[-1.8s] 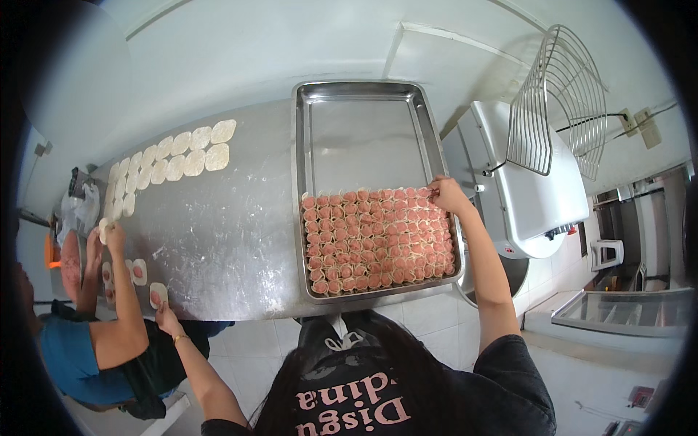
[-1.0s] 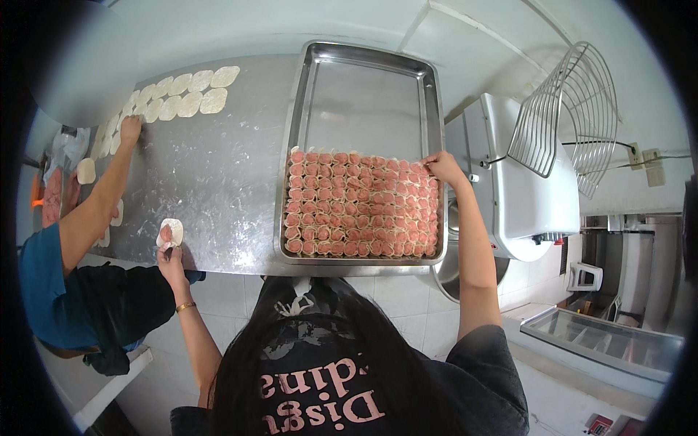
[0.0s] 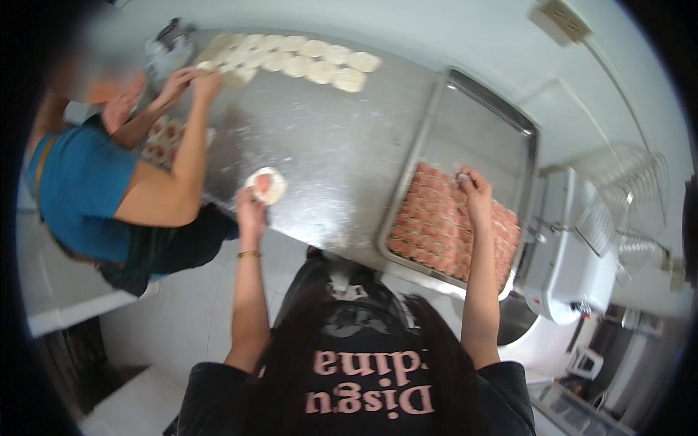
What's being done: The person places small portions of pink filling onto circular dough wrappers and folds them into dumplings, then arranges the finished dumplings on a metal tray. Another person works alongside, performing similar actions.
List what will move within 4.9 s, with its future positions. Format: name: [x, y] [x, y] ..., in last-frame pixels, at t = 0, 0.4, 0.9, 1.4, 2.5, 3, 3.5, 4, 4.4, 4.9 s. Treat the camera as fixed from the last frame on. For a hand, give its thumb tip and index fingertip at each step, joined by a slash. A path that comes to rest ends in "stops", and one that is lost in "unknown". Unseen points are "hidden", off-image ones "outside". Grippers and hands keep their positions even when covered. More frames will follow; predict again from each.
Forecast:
dough wrapper with pink filling: [265, 185] [315, 190] [327, 200] [327, 202] [332, 221] [333, 220] [337, 218] [334, 215] [336, 215] [413, 203]
left hand: [249, 188]/[252, 184] [301, 191]/[303, 180] [319, 204]/[324, 192] [319, 211]/[318, 203] [338, 230]/[333, 220] [337, 230]/[334, 219] [336, 227]/[334, 218] [335, 223]/[335, 214] [333, 223]/[332, 213] [313, 209]/[316, 204]
right hand: [462, 178]/[455, 169] [335, 193]/[328, 194] [339, 205]/[337, 198] [342, 213]/[342, 201] [348, 228]/[343, 212] [346, 225]/[339, 212] [355, 223]/[348, 209] [348, 222]/[343, 209] [347, 222]/[342, 205] [418, 209]/[420, 194]

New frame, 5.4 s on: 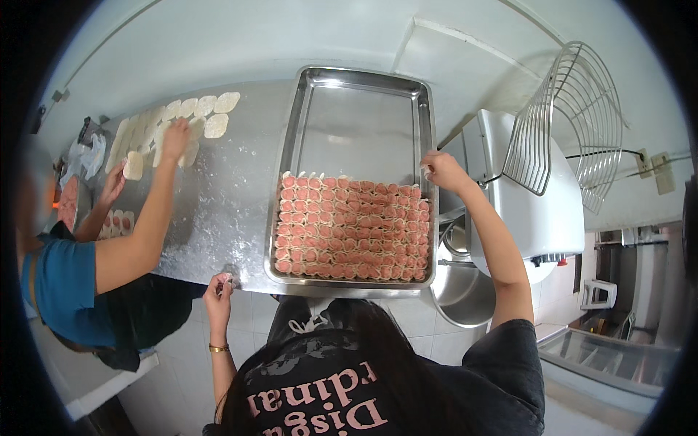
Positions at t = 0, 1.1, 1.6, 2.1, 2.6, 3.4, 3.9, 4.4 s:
dough wrapper with pink filling: [425, 170] [419, 189] [421, 187] [418, 191] [425, 193] stops
left hand: [228, 282]/[229, 277] [261, 296]/[258, 286] [257, 295]/[255, 286] [252, 290]/[250, 281] [285, 186]/[288, 176] [306, 171]/[303, 176] [314, 173]/[317, 175] [317, 174]/[322, 173]
right hand: [433, 172]/[424, 167] [425, 190]/[418, 183] [425, 190]/[422, 186] [419, 194]/[412, 188] [432, 161]/[416, 151] [415, 181]/[403, 168] [351, 184]/[336, 177] [334, 182]/[333, 177]

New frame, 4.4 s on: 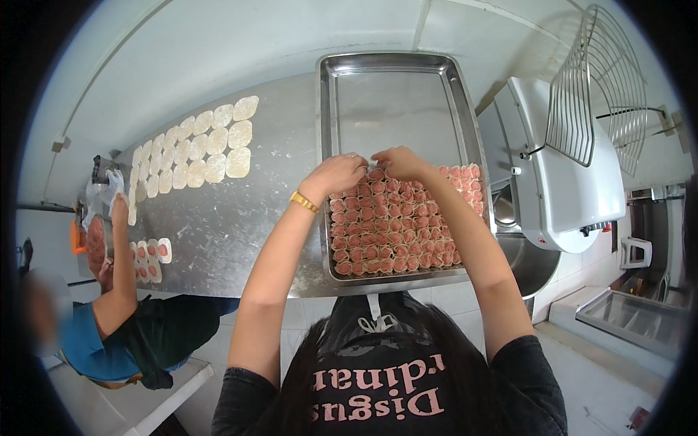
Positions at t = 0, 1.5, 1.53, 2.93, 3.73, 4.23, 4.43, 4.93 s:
left hand: [362, 168]/[365, 165] [397, 170]/[396, 173] [397, 170]/[396, 174] [417, 168]/[417, 171] [428, 167]/[428, 167] [441, 167]/[442, 168] [438, 168]/[439, 169] [455, 169]/[455, 167]
right hand: [378, 172]/[376, 167] [414, 178]/[412, 172] [413, 178]/[411, 173] [438, 172]/[432, 169] [449, 169]/[441, 168] [460, 166]/[458, 167] [459, 167]/[452, 167] [475, 168]/[462, 162]

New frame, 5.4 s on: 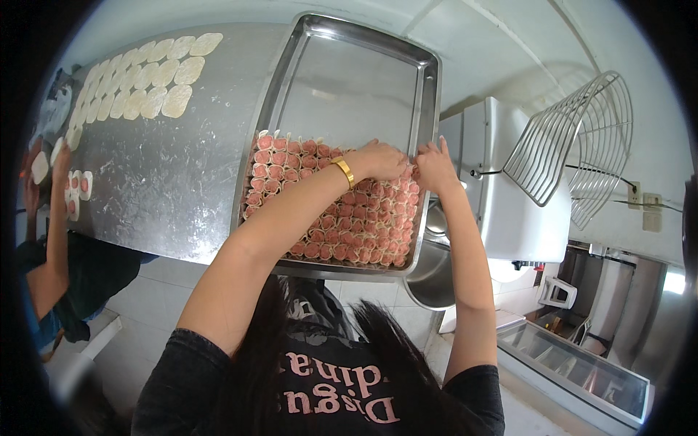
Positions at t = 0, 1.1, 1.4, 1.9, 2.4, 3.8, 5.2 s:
left hand: [398, 165]/[400, 163] [269, 137]/[279, 132] [207, 154]/[219, 146] [194, 184]/[204, 176] [179, 218]/[189, 207] [179, 215]/[175, 200] [189, 216]/[184, 201]
right hand: [420, 174]/[418, 166] [415, 174]/[407, 168] [406, 160]/[397, 155] [398, 165]/[386, 148] [402, 162]/[384, 144] [383, 162]/[364, 149] [338, 153]/[328, 140]

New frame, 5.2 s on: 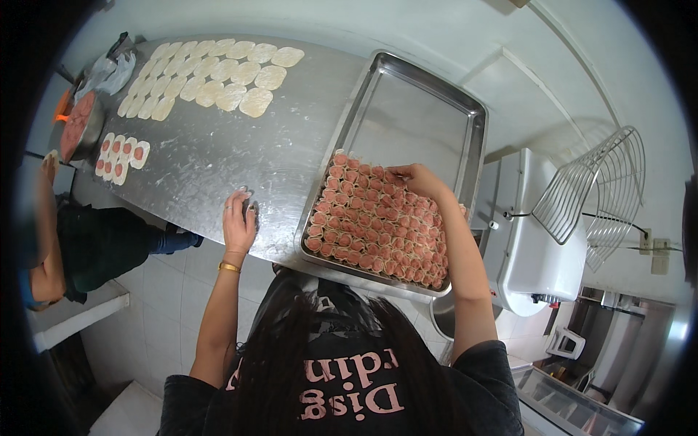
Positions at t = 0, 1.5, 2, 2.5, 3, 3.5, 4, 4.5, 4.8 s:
left hand: [249, 210]/[247, 195] [248, 209]/[249, 193] [202, 163]/[206, 154] [240, 176]/[246, 169] [226, 212]/[230, 204] [222, 227]/[225, 217] [226, 221]/[227, 213] [170, 192]/[165, 185] [156, 169]/[151, 166]
right hand: [396, 182]/[388, 169] [508, 228]/[510, 215] [429, 365]/[432, 361] [431, 273]/[435, 260] [358, 155]/[347, 144] [353, 160]/[339, 154] [371, 157]/[363, 152] [356, 160]/[351, 149] [331, 181]/[327, 166]

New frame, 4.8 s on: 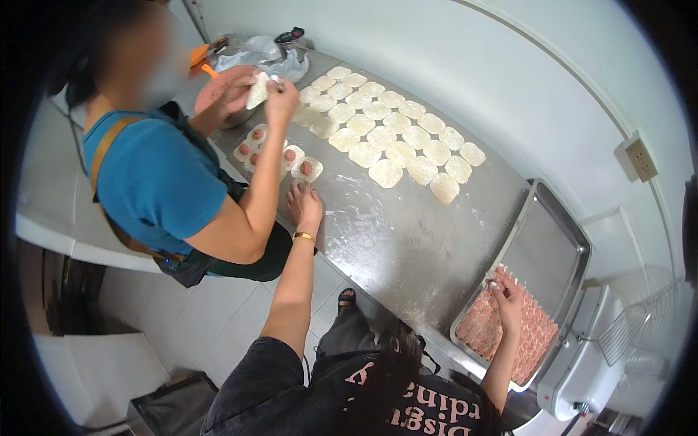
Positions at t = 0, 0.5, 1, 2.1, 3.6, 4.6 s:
dough wrapper with pink filling: [306, 169] [369, 240] [379, 255] [407, 272] [427, 292] [428, 289]
left hand: [313, 193]/[307, 186] [347, 256]/[350, 250] [356, 257]/[356, 251] [385, 267]/[391, 261] [410, 293]/[414, 282] [417, 296]/[417, 286]
right hand: [492, 286]/[492, 273] [407, 266]/[406, 255] [391, 266]/[396, 259] [401, 271]/[403, 267] [424, 294]/[425, 285] [426, 298]/[425, 283]

